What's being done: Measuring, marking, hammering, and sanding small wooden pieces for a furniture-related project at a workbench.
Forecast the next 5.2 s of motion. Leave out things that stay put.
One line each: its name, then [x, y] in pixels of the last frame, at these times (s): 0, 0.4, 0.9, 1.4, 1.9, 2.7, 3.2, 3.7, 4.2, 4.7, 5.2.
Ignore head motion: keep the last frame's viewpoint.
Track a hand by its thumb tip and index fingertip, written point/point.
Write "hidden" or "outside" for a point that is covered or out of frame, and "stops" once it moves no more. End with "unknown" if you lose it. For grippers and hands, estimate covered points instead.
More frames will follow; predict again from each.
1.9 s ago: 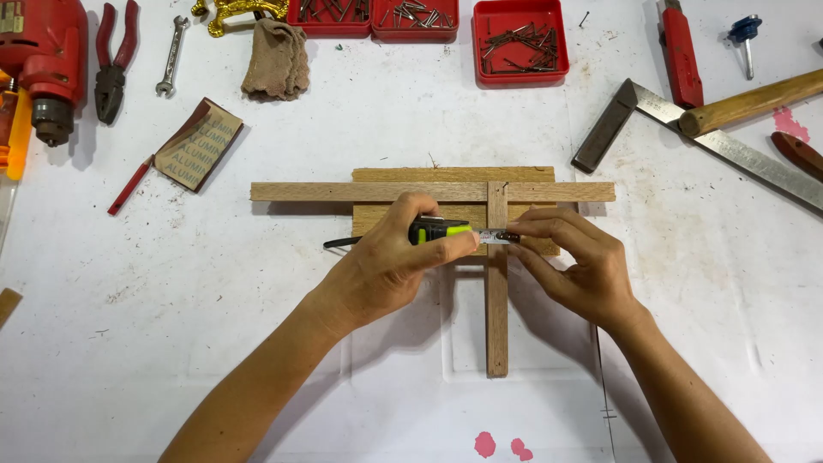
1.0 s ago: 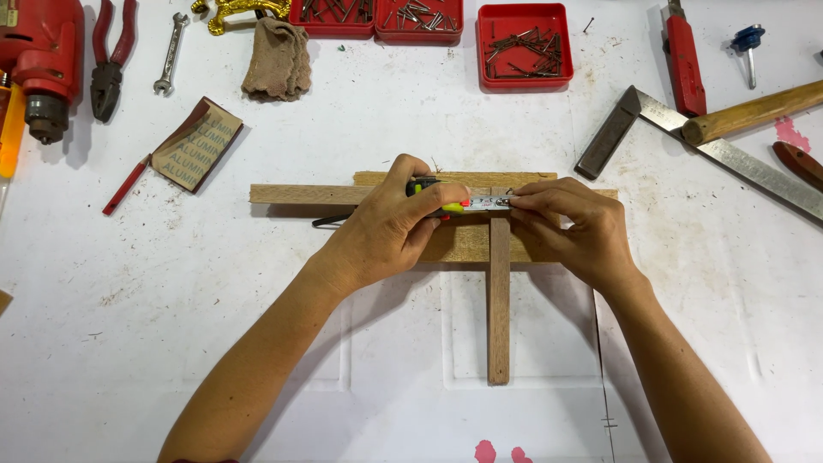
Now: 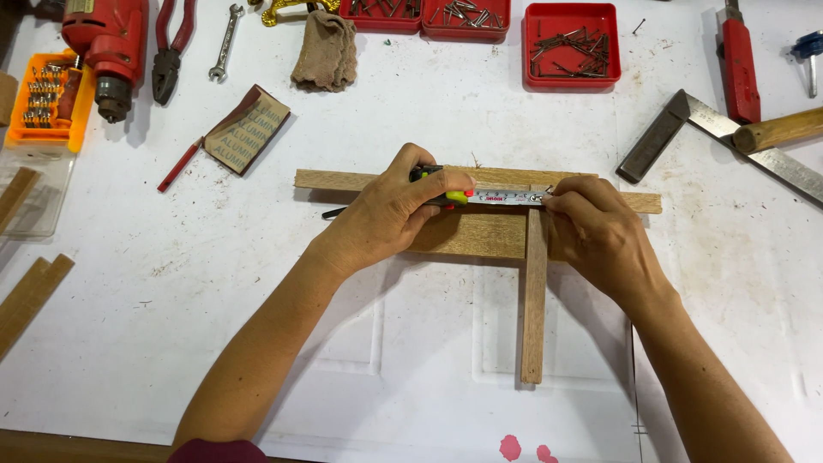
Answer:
black and neon-yellow tape measure: [438, 186] [409, 183] [390, 184] [381, 187] [379, 188] [361, 193] [356, 192] [361, 200] [376, 220] [375, 219] [365, 188]
left hand: [442, 211]/[471, 189] [412, 211]/[442, 185] [393, 211]/[420, 184] [383, 207]/[409, 184] [378, 208]/[407, 186] [361, 213]/[386, 190] [354, 209]/[378, 185] [356, 217]/[383, 195] [368, 224]/[370, 209] [370, 224]/[371, 214] [366, 209]/[368, 171]
right hand: [551, 211]/[551, 202] [547, 212]/[547, 204] [545, 213]/[545, 208] [524, 215]/[535, 214] [511, 203]/[510, 199] [467, 238]/[443, 195] [442, 251]/[441, 197] [423, 265]/[429, 200] [410, 280]/[410, 202] [407, 277]/[406, 199] [405, 268]/[410, 197]

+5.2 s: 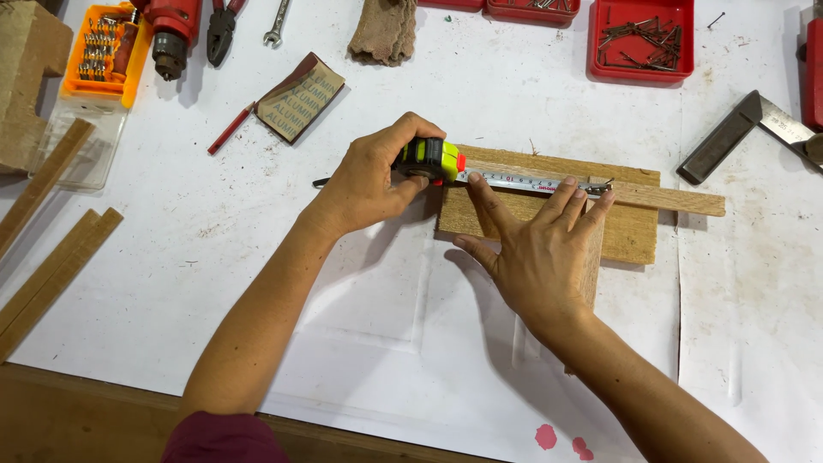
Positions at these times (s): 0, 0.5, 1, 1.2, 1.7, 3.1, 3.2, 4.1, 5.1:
black and neon-yellow tape measure: [428, 159] [430, 157] [438, 176] [441, 189] [441, 196] [437, 156] [438, 154] [449, 190] [445, 216]
T-shaped assembly of nailed wooden strips: [598, 203] [598, 203] [598, 203] [598, 203] [598, 203] [598, 203] [598, 203] [581, 207] [505, 204]
left hand: [428, 182]/[437, 142] [426, 179]/[441, 139] [427, 188]/[450, 158] [433, 194]/[459, 177] [445, 221]/[453, 206] [423, 182]/[447, 128] [426, 183]/[450, 126] [444, 204]/[459, 185] [395, 209]/[395, 180]
right hand: [459, 246]/[473, 172] [447, 239]/[473, 172] [448, 238]/[472, 175] [453, 238]/[468, 179] [454, 236]/[463, 175] [449, 238]/[466, 174] [449, 237]/[466, 174] [461, 257]/[491, 192] [425, 248]/[428, 179]

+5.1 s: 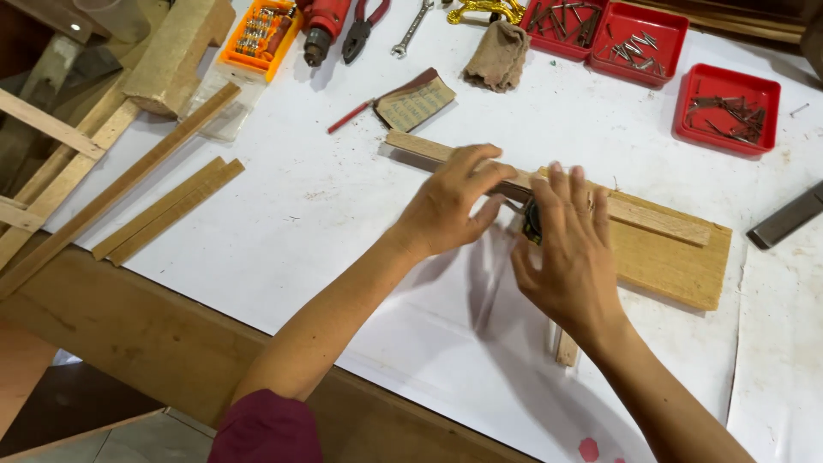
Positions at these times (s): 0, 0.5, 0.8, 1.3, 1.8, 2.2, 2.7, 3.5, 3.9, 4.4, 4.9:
black and neon-yellow tape measure: [534, 219] [548, 223] [548, 223] [548, 223] [545, 219] [555, 221] [626, 237] [653, 227] [691, 213] [715, 222] [698, 219]
red pencil: [350, 117] [352, 115] [369, 113] [405, 108] hidden hidden hidden [657, 207] [701, 185] hidden hidden
T-shaped assembly of nailed wooden strips: [592, 216] [581, 222] [581, 222] [581, 222] [581, 222] [604, 219] [684, 240] [705, 247] [708, 249] [703, 251] [694, 246]
left hand: [498, 201]/[510, 173] [349, 123]/[351, 112] [345, 125]/[347, 120] [393, 124]/[401, 107] [549, 272]/[549, 179] [547, 272]/[563, 196] [614, 280]/[632, 212] [659, 264]/[651, 216] [729, 225]/[687, 212] [733, 239]/[714, 215] [704, 237]/[688, 206]
right hand: [520, 237]/[542, 176] [365, 132]/[350, 104] [364, 132]/[353, 109] [433, 129]/[422, 102] [587, 217]/[577, 166] [585, 251]/[603, 180] [659, 272]/[689, 196] [667, 324]/[726, 209] [680, 314]/[746, 201] [678, 309]/[734, 206] [670, 310]/[713, 213]

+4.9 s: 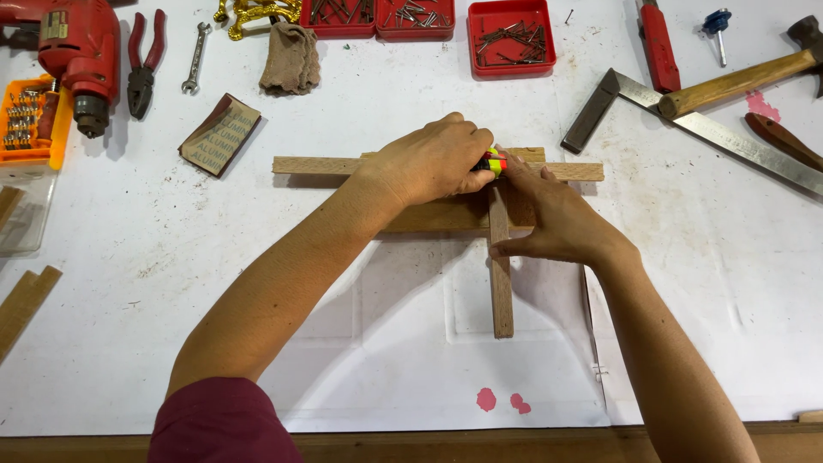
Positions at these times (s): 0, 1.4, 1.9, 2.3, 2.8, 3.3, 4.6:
black and neon-yellow tape measure: [490, 162] [388, 179] [386, 182] [397, 178] [427, 177] [435, 176] [373, 184]
left hand: [492, 179]/[477, 154] [394, 197]/[379, 172] [395, 203]/[377, 177] [397, 192]/[385, 177] [451, 188]/[419, 164] [446, 197]/[444, 170] [390, 206]/[383, 178]
right hand: [496, 254]/[499, 152] [457, 226]/[472, 178] [433, 242]/[439, 186] [447, 233]/[443, 186] [448, 237]/[453, 189] [449, 234]/[471, 189] [410, 243]/[418, 186]

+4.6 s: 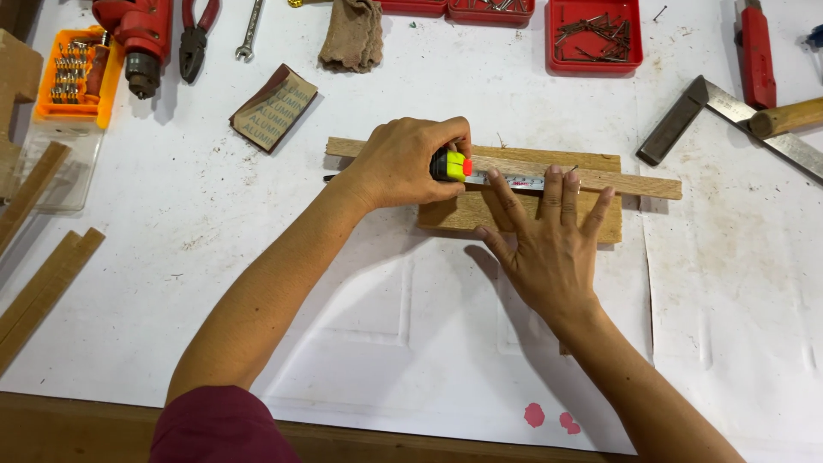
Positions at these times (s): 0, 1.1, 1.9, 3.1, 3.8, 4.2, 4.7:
black and neon-yellow tape measure: [447, 165] [429, 163] [412, 167] stops
red pencil: hidden hidden hidden [413, 103] [452, 89] [424, 112] [424, 120]
left hand: [461, 190]/[459, 160] [439, 181]/[436, 154] [424, 182]/[421, 157] [444, 118]/[435, 119] [449, 94]/[458, 87] [436, 128]/[439, 133] [436, 142]/[436, 145]
right hand: [478, 231]/[493, 171] [445, 218]/[461, 167] [434, 225]/[458, 170] [427, 233]/[444, 174] [421, 238]/[440, 172] stops

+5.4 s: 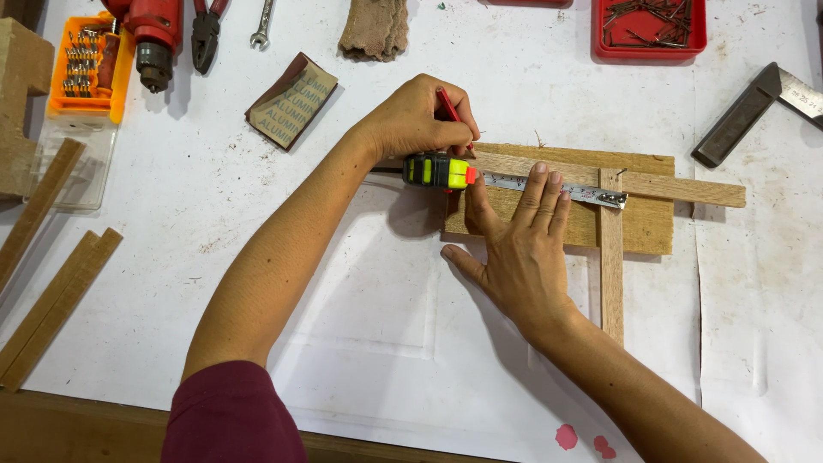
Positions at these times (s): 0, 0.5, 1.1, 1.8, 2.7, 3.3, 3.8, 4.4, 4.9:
black and neon-yellow tape measure: [437, 171] [438, 170] [440, 169] [444, 169] [488, 185] [539, 192] [427, 195] [178, 134] [178, 131]
red pencil: [454, 117] [454, 112] [456, 113] [441, 134] [480, 161] [521, 171] [384, 165] [101, 108] [108, 109]
left hand: [465, 142]/[468, 142] [467, 132]/[469, 132] [469, 135]/[472, 136] [467, 208]/[464, 151] [500, 210]/[504, 173] [562, 227]/[557, 179] [449, 214]/[424, 158] [189, 132]/[143, 106] [173, 124]/[142, 113]
right hand: [443, 252]/[478, 174] [447, 250]/[481, 173] [448, 250]/[481, 174] [453, 242]/[480, 171] [574, 206]/[546, 181] [560, 224]/[580, 174] [468, 195]/[463, 164] [212, 141]/[200, 98] [209, 143]/[188, 93]

